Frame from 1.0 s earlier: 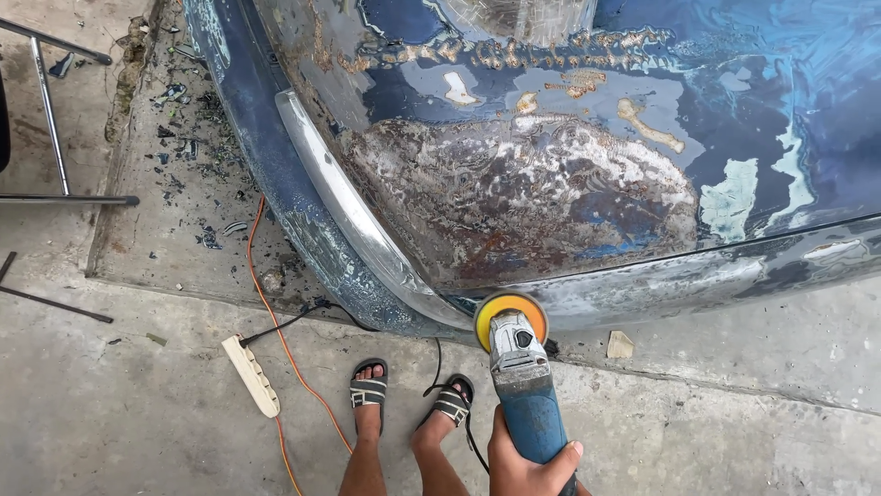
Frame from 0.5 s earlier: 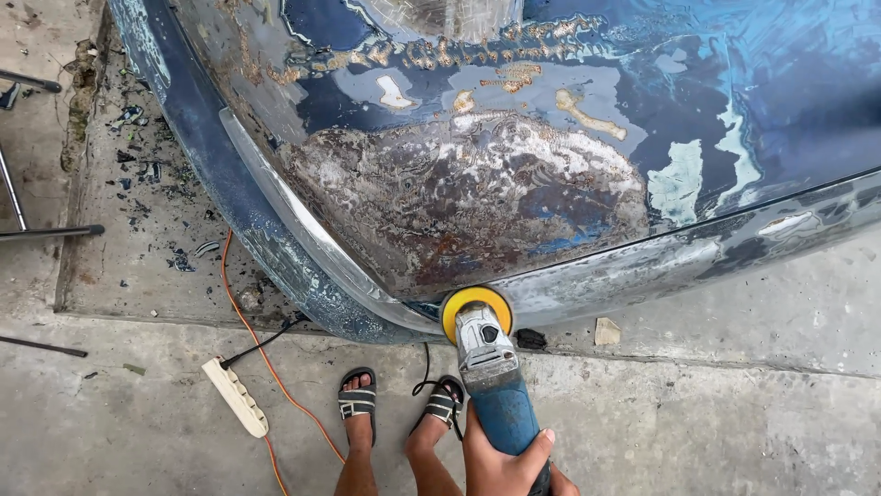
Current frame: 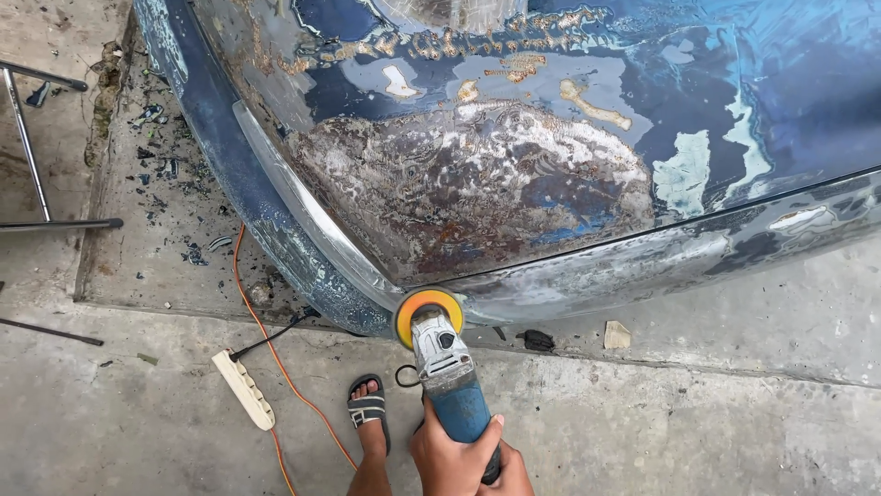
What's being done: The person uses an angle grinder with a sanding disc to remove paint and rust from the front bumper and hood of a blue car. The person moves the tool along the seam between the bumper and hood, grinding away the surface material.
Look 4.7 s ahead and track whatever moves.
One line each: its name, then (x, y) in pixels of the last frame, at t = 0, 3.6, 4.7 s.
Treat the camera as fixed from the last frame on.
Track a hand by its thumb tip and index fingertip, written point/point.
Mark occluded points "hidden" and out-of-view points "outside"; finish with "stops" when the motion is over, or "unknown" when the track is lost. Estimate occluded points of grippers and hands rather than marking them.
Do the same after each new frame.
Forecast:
blue angle grinder with yellow sanding disc: (446, 373) (437, 446) (420, 368)
left hand: (498, 418)/(440, 388) outside/(439, 458) (443, 432)/(412, 414)
right hand: (472, 461)/(485, 436) (430, 477)/outside (387, 471)/(394, 452)

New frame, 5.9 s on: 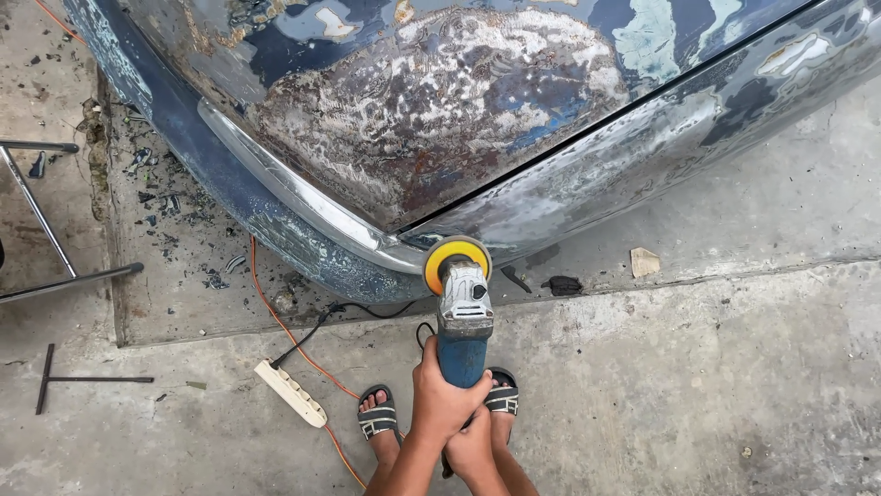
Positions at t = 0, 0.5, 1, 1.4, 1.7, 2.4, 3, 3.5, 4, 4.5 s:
blue angle grinder with yellow sanding disc: (465, 320) (439, 319) (463, 317) (465, 316) (440, 309) (474, 309) (443, 316) (449, 322) (459, 320) (474, 324)
left hand: (487, 371)/(455, 349) (468, 367)/(432, 348) (485, 368)/(453, 347) (488, 368)/(456, 344) (473, 357)/(438, 340) (494, 360)/(462, 341) (473, 365)/(437, 353) (482, 371)/(445, 355) (494, 363)/(456, 342) (502, 366)/(469, 343)
right hand: (433, 412)/(437, 397) (426, 415)/(428, 404) (438, 415)/(440, 407) (441, 416)/(443, 401) (438, 413)/(442, 399) (439, 414)/(442, 394) (431, 418)/(434, 394) (439, 421)/(442, 393) (448, 414)/(449, 396) (455, 409)/(458, 395)

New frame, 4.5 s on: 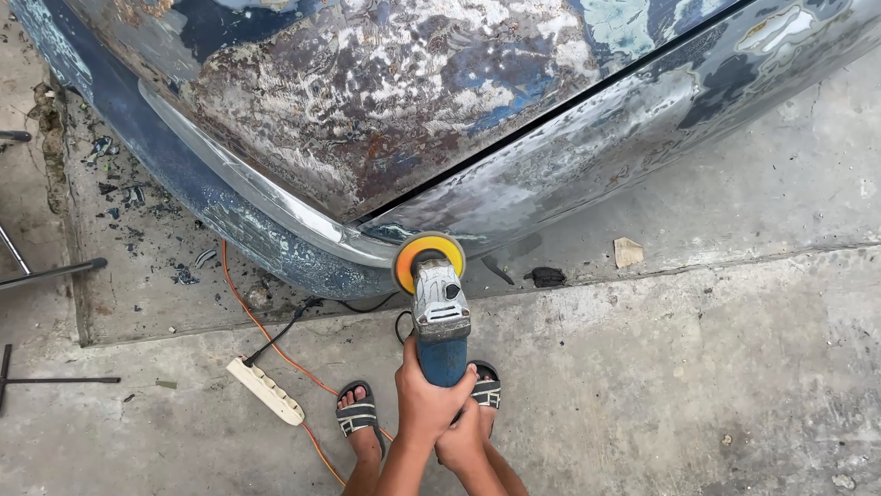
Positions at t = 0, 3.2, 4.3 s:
blue angle grinder with yellow sanding disc: (442, 321) (410, 320) (414, 325)
left hand: (468, 366)/(434, 342) (440, 359)/(400, 345) (449, 366)/(418, 342)

